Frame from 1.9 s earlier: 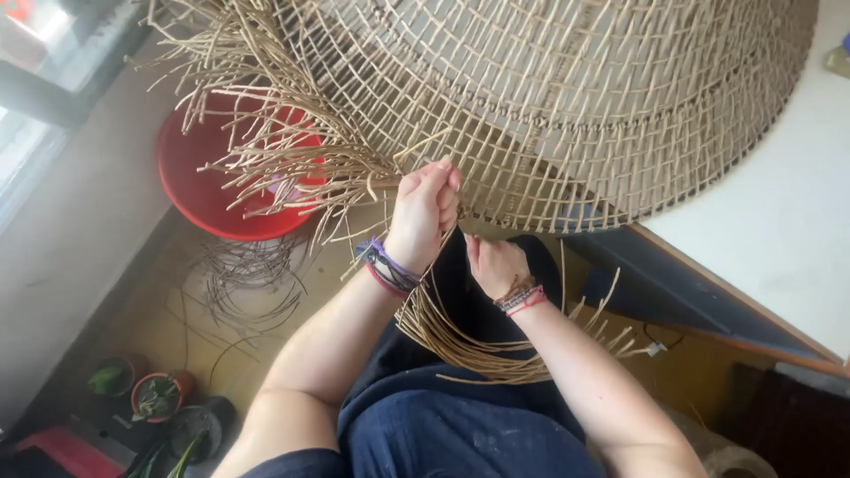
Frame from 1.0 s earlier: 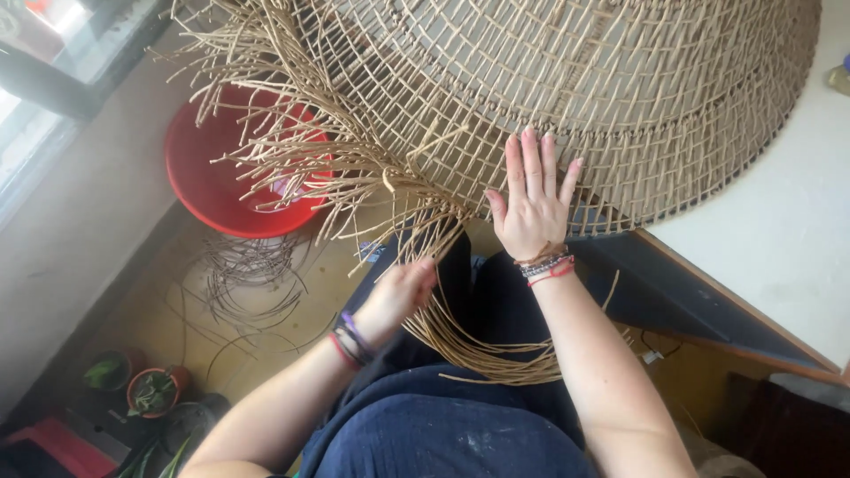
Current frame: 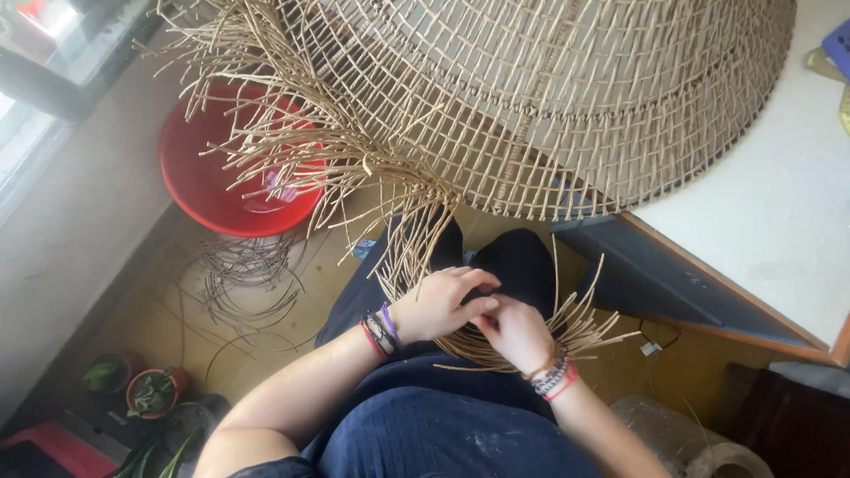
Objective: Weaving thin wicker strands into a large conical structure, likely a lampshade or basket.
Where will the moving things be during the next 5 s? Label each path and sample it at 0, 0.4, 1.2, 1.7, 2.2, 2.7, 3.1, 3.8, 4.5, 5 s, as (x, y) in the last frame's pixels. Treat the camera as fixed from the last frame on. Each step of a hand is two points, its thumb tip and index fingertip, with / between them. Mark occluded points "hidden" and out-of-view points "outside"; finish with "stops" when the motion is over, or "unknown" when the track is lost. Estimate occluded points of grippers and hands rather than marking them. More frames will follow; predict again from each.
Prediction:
large conical wicker lampshade: (531, 93) (531, 93) (531, 93) (531, 93) (531, 93) (521, 99) (527, 101) (527, 101) (519, 106) (528, 98)
thin wicker strand pair: (564, 316) (583, 282) (517, 327) (511, 271) (513, 272) (571, 238) (527, 222) (465, 226) (464, 252) (481, 229)
left hand: (494, 307)/(494, 285) (465, 255)/(480, 282) (473, 239)/(496, 242) (499, 241)/(522, 243) (493, 226)/(515, 230) (472, 235)/(456, 205) (476, 231)/(466, 210) (489, 226)/(466, 196) (459, 288)/(452, 290) (488, 225)/(480, 189)
right hand: (474, 322)/(489, 325) (599, 301)/(581, 301) (586, 276)/(572, 282) (525, 282)/(512, 295) (527, 295)/(515, 307) (589, 257)/(583, 237) (538, 229)/(528, 218) (473, 204)/(476, 198) (469, 289)/(465, 264) (485, 247)/(487, 243)

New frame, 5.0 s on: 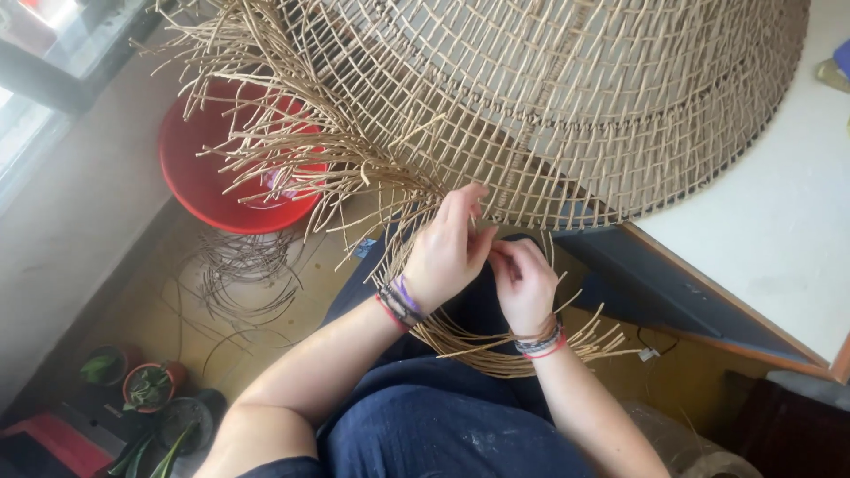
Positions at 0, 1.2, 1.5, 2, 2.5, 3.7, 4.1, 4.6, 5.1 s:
large conical wicker lampshade: (538, 100) (549, 84) (554, 86) (556, 82) (543, 90) stops
bundle of loose wicker strands: (498, 361) (498, 361) (498, 361) (498, 361) (498, 361) (488, 346) (506, 353) stops
thin wicker strand pair: (485, 232) (465, 219) (465, 237) (436, 234) (414, 222) hidden hidden hidden hidden
thin wicker strand pair: hidden hidden hidden hidden hidden (544, 299) (606, 304) (648, 276) (514, 273)
left hand: (492, 229)/(485, 192) (454, 141)/(463, 174) (467, 266)/(455, 279) (419, 249)/(420, 274) (400, 223)/(403, 241) (488, 288)/(492, 285) (493, 259)/(482, 321) (451, 208)/(484, 225) (507, 235)/(535, 250)
right hand: (488, 250)/(490, 246) (474, 236)/(470, 259) (454, 302)/(458, 305) (490, 173)/(511, 127) (522, 195)/(540, 150) (499, 337)/(499, 334) (617, 294)/(606, 308) (641, 282)/(634, 294) (522, 286)/(512, 282)

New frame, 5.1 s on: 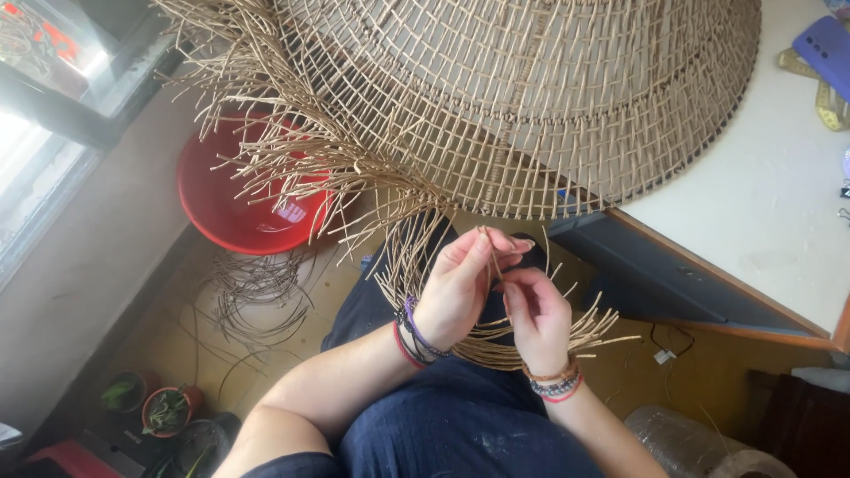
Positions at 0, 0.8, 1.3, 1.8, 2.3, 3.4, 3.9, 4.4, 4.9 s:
thin wicker strand pair: (498, 270) (495, 263) (496, 269) (582, 248) (515, 213) (472, 216) (496, 228) (484, 236) (479, 239)
left hand: (484, 232)/(513, 244) (467, 203)/(485, 214) (473, 213)/(493, 222) (486, 252)/(490, 227) (483, 237)/(461, 219) (481, 237)/(448, 222) (470, 246)/(480, 257) (478, 284)/(486, 292) (477, 217)/(474, 218)
right hand: (508, 283)/(500, 280) (509, 292)/(501, 307) (507, 301)/(506, 319) (600, 265)/(592, 235) (514, 218)/(520, 214) (475, 216)/(479, 206) (521, 243)/(515, 230) (495, 257)/(498, 253) (480, 246)/(487, 233)

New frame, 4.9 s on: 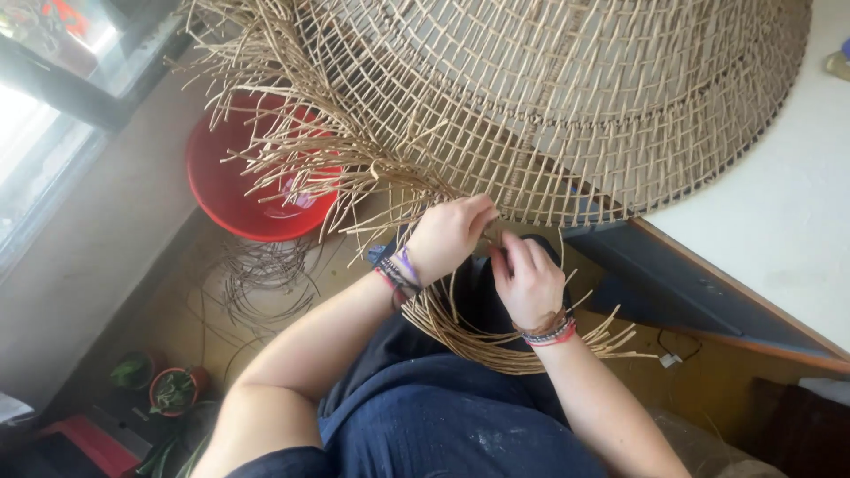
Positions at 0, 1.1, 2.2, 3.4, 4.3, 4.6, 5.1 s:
bundle of loose wicker strands: (502, 356) (502, 356) (490, 343) (508, 355) stops
thin wicker strand pair: (491, 239) (474, 228) (464, 261) hidden hidden hidden hidden
thin wicker strand pair: hidden hidden hidden (577, 318) (542, 268) (530, 274) (534, 276)
left hand: (491, 216)/(487, 217) (454, 165)/(455, 191) (443, 295)/(407, 299) (482, 316)/(475, 315) (540, 259)/(570, 244) (526, 253)/(544, 283) (527, 250)/(551, 278)
right hand: (491, 246)/(500, 233) (476, 240)/(479, 268) (495, 326)/(496, 322) (597, 327)/(588, 323) (552, 291)/(548, 292) (536, 293)/(529, 290) (541, 299)/(524, 311)

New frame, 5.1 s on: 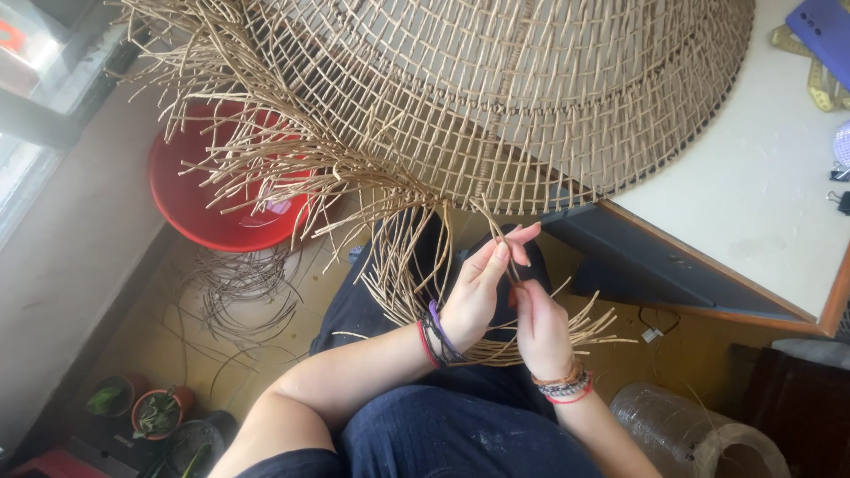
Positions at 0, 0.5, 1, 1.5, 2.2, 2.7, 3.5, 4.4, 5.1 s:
large conical wicker lampshade: (505, 93) (504, 98) (487, 95) (484, 97) (497, 90) (507, 86) (518, 82) (497, 78) (496, 72)
thin wicker strand pair: (511, 266) (566, 233) (483, 216) (498, 206) (472, 244) (484, 222) (462, 227) (458, 225) (441, 231)
left hand: (502, 241)/(527, 267) (489, 252)/(471, 210) (491, 252)/(464, 206) (461, 244)/(471, 257) (467, 285)/(464, 288) (474, 213)/(470, 213) (448, 213)/(461, 241) (446, 169)/(462, 193) (439, 241)/(453, 255)
right hand: (521, 288)/(505, 301) (579, 249)/(571, 229) (497, 225)/(482, 208) (527, 210)/(523, 194) (483, 270)/(466, 258) (480, 231)/(494, 209) (468, 243)/(469, 235) (464, 240)/(467, 256) (473, 175)/(484, 132)

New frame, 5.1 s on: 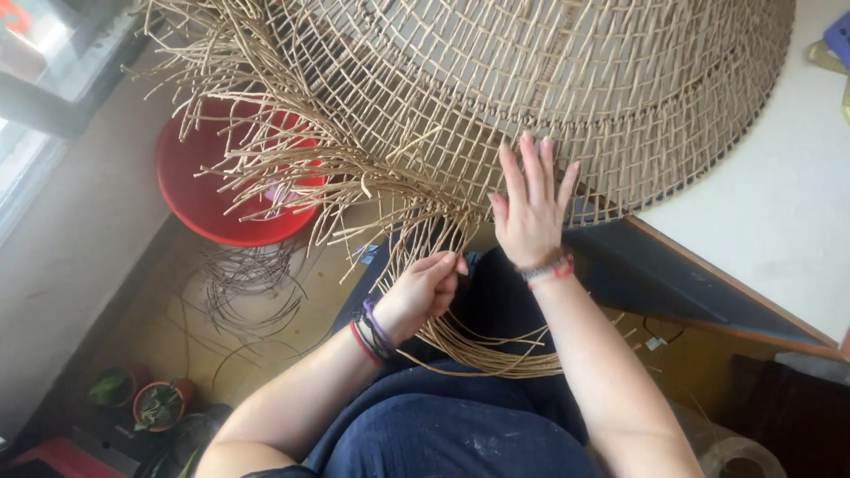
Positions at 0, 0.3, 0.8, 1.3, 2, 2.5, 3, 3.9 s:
large conical wicker lampshade: (529, 98) (529, 93) (535, 130) (535, 130) (535, 130) (535, 130) (535, 130) (507, 122)
bundle of loose wicker strands: (491, 358) (491, 358) (491, 358) (460, 355) (506, 386) stops
thin wicker strand pair: (452, 243) (441, 241) (416, 248) hidden hidden hidden hidden hidden
thin wicker strand pair: hidden hidden (423, 367) (457, 375) (642, 292) (550, 287) (511, 306) (566, 276)
left hand: (449, 253)/(462, 268) (427, 250)/(432, 271) (401, 259)/(405, 262) (419, 292)/(397, 303) (497, 303)/(535, 282) (500, 261)/(527, 236) (493, 233)/(508, 249) (489, 267)/(475, 237)
right hand: (487, 188)/(500, 145) (490, 186)/(509, 139) (497, 295)/(498, 291) (460, 376)/(463, 368) (635, 286)/(623, 288) (553, 298)/(559, 299) (526, 308)/(513, 294) (597, 284)/(586, 266)

